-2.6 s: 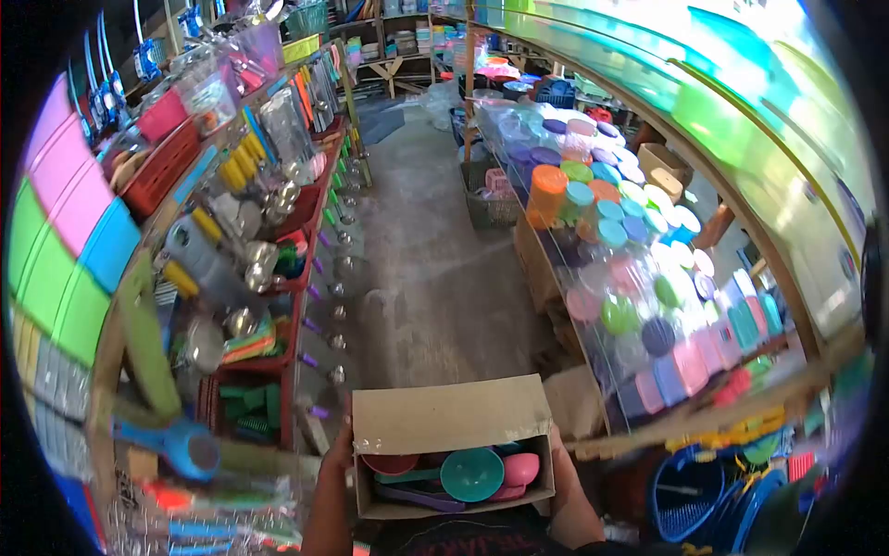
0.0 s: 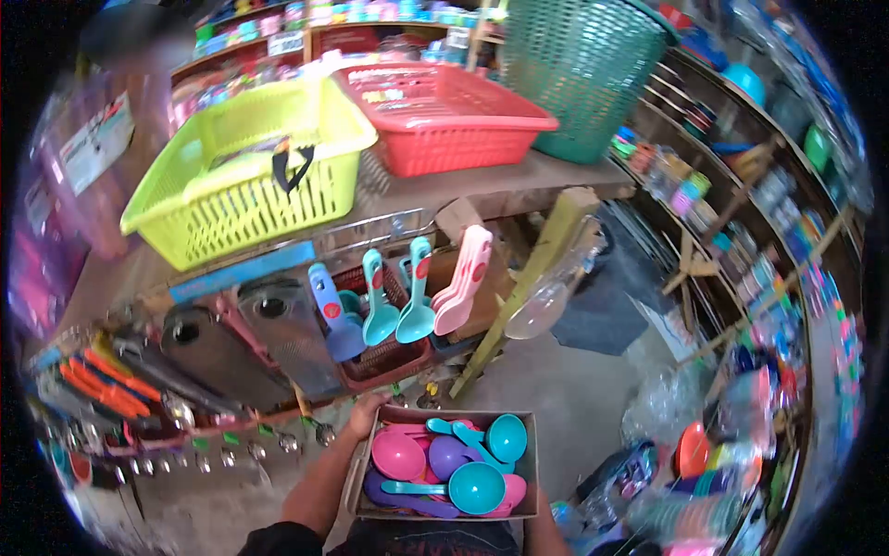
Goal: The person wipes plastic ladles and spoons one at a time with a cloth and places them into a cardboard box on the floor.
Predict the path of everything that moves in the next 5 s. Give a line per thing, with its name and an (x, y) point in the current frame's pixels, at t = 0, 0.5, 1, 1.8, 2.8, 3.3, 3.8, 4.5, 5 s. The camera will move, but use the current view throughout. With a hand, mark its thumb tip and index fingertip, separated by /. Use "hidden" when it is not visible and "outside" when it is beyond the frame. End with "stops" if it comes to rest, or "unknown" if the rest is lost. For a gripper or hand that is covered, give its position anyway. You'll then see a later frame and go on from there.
cardboard box: (447, 464) (453, 477) (403, 544) outside (375, 505) (379, 503) (382, 510) stops
blue cloth: hidden hidden (409, 412) (352, 488) (382, 476) (375, 474) (411, 475) (339, 523) (341, 520)
teal plastic ladle: (469, 488) (469, 488) (469, 488) (469, 488) (469, 488) (469, 488) (380, 498) outside outside
left hand: (379, 399)/(389, 407) (366, 487)/(373, 484) outside outside (379, 543)/(381, 545) (384, 534)/(379, 543) (381, 506)/(379, 507) outside (357, 551)/(331, 539)

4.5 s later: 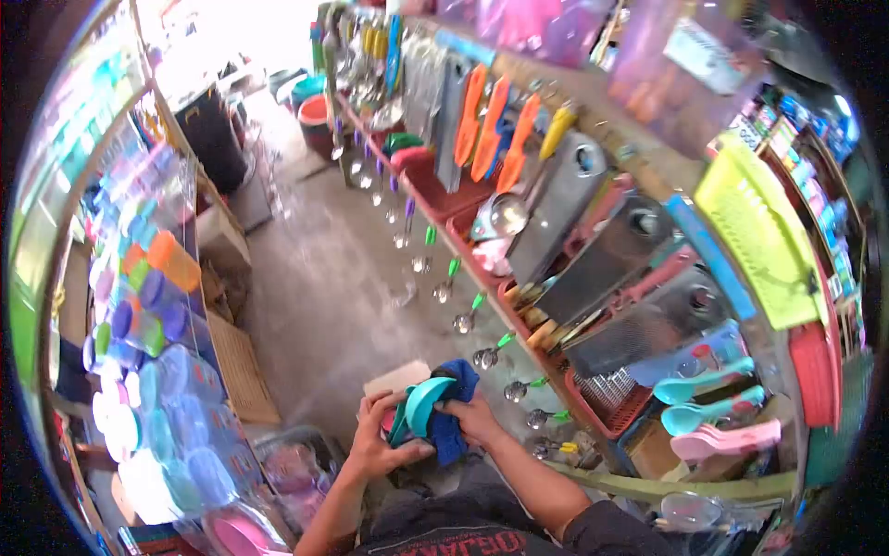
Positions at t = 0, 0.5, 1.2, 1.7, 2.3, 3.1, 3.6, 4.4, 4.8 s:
blue cloth: (453, 410) (488, 421) (462, 461) (467, 461) (448, 473) (452, 475) (493, 394) (448, 488) (490, 401)
teal plastic ladle: (422, 406) outside outside outside outside outside outside outside outside
left hand: (417, 436)/(400, 392) (436, 438)/(436, 406) (424, 457)/(433, 442) (408, 468)/(432, 468) (416, 451)/(444, 439) (420, 452)/(426, 432) (444, 424)/(443, 418) (428, 451)/(419, 365) (381, 431)/(423, 405)
right hand: (438, 404)/(434, 383) (484, 425)/(524, 405) (463, 482)/(457, 458) (461, 490)/(456, 463) (436, 508)/(455, 477) (441, 486)/(443, 457) (476, 446)/(473, 414) (466, 464)/(449, 467) (455, 467)/(446, 457)

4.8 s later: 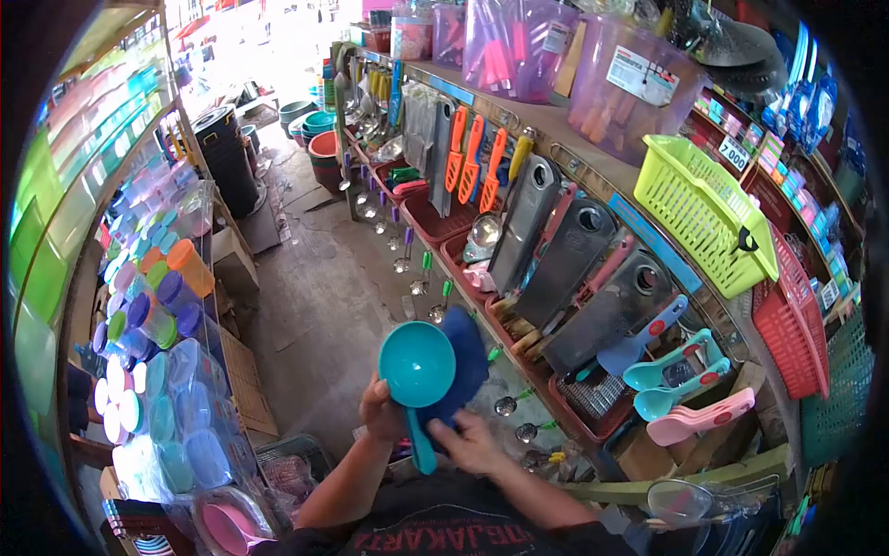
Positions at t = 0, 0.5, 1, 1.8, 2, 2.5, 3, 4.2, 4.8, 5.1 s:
blue cloth: (461, 368) (469, 431) (486, 480) (530, 448) (540, 441) (528, 444) (478, 447) (425, 450) (452, 464) (553, 490)
teal plastic ladle: (417, 375) (423, 372) (516, 399) (608, 396) (612, 390) (611, 386) (610, 393) stops
pink plastic ladle: hidden hidden (389, 434) (389, 434) (389, 434) (389, 434) (389, 434) (383, 431) (429, 405) (494, 446)
left hand: (366, 379)/(403, 362) (414, 379)/(401, 349) (515, 428)/(492, 383) (532, 443)/(534, 427) (544, 439)/(543, 424) (536, 437)/(529, 422) (486, 427)/(478, 420) (384, 445)/(378, 440) (443, 431)/(431, 382) (490, 468)/(509, 401)
right hand: (430, 425)/(423, 419) (459, 446)/(468, 427) (481, 455)/(477, 451) (602, 398)/(599, 405) (614, 389)/(607, 392) (594, 391)/(609, 387) (483, 444)/(489, 427) (427, 445)/(430, 437) (461, 443)/(456, 426) (562, 483)/(570, 462)

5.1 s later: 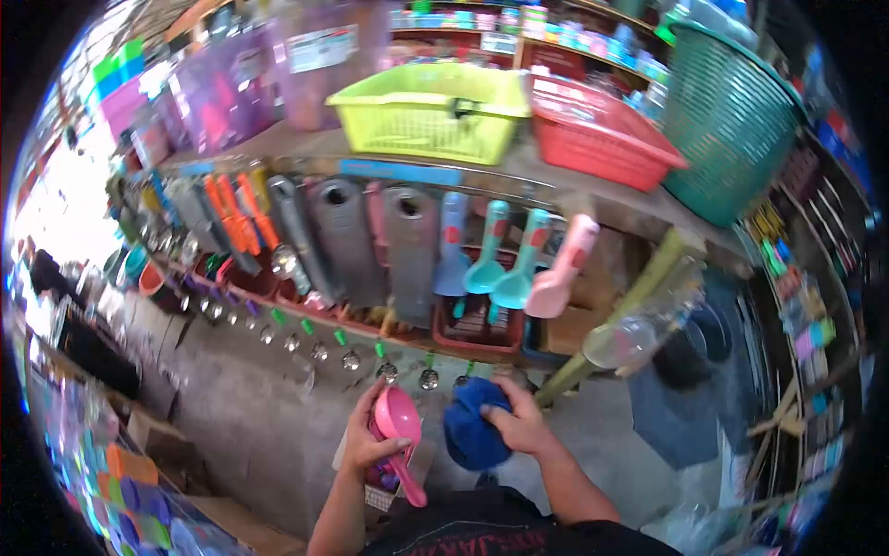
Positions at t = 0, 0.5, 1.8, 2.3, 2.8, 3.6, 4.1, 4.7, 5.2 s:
blue cloth: (475, 424) (506, 404) (358, 466) (314, 514) (342, 478) (365, 494) (369, 484) (358, 493) (388, 497)
pink plastic ladle: (399, 425) (481, 438) (328, 464) (287, 499) (328, 477) (321, 482) (330, 465) (299, 463) (291, 470)
left hand: (408, 445)/(383, 382) (496, 449)/(481, 386) (336, 457)/(322, 447) (333, 495)/(315, 459) (324, 453)/(318, 434) (316, 468)/(311, 464) (314, 454)/(315, 449) (285, 458)/(279, 452) (272, 467)/(267, 461)
right hand: (476, 414)/(469, 392) (500, 431)/(495, 406) (376, 491)/(368, 463) (350, 521)/(321, 506) (331, 460)/(326, 441) (350, 481)/(333, 453) (354, 466)/(334, 442) (349, 474)/(330, 451) (389, 480)/(366, 463)

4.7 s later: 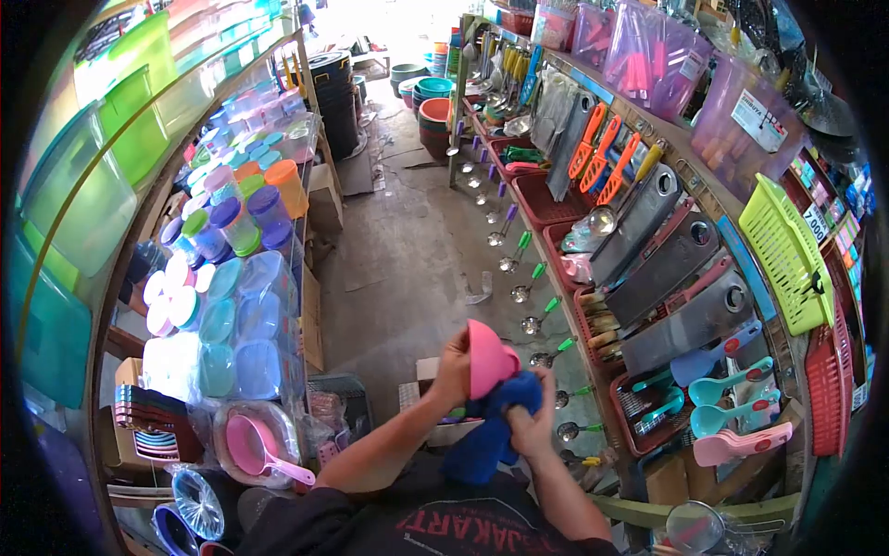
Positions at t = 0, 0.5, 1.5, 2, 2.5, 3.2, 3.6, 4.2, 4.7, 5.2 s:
blue cloth: (495, 424) (494, 447) (539, 483) (557, 465) (555, 456) (528, 446) (514, 416) (495, 393) (491, 401) (483, 443)
pink plastic ladle: (489, 359) (456, 350) (559, 426) (608, 432) (651, 410) (649, 399) (648, 406) stops
left hand: (483, 343)/(483, 334) (446, 330)/(447, 322) (567, 399)/(568, 409) (567, 467)/(556, 430) (567, 448)/(561, 442) (534, 436)/(525, 425) (521, 402)/(515, 384) (452, 377)/(452, 372) (444, 403)/(436, 394) (462, 384)/(460, 385)
right hand: (509, 407)/(520, 378) (512, 439)/(517, 411) (546, 452)/(544, 439) (588, 443)/(586, 439) (642, 415)/(640, 418) (645, 399)/(648, 412) (520, 404)/(515, 399) (495, 387)/(505, 378) (489, 398)/(496, 395) (481, 439)/(489, 439)

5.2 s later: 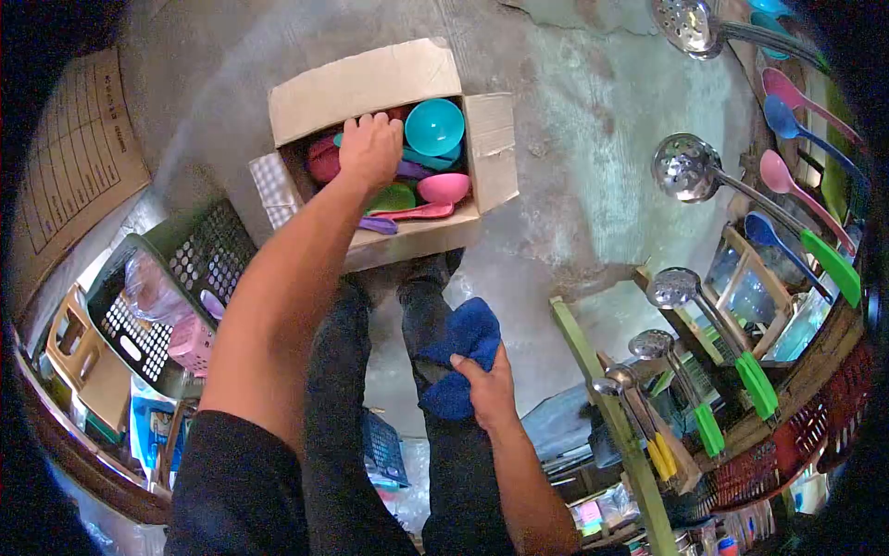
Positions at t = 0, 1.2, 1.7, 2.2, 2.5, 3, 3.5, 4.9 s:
blue cloth: (460, 359) (407, 430) outside hidden hidden hidden hidden hidden
teal plastic ladle: (431, 129) (493, 341) outside hidden hidden hidden hidden hidden
left hand: (394, 139)/(390, 137) (394, 433)/(403, 406) outside unknown
right hand: (454, 358)/(474, 332) (405, 434)/(436, 374) outside unknown

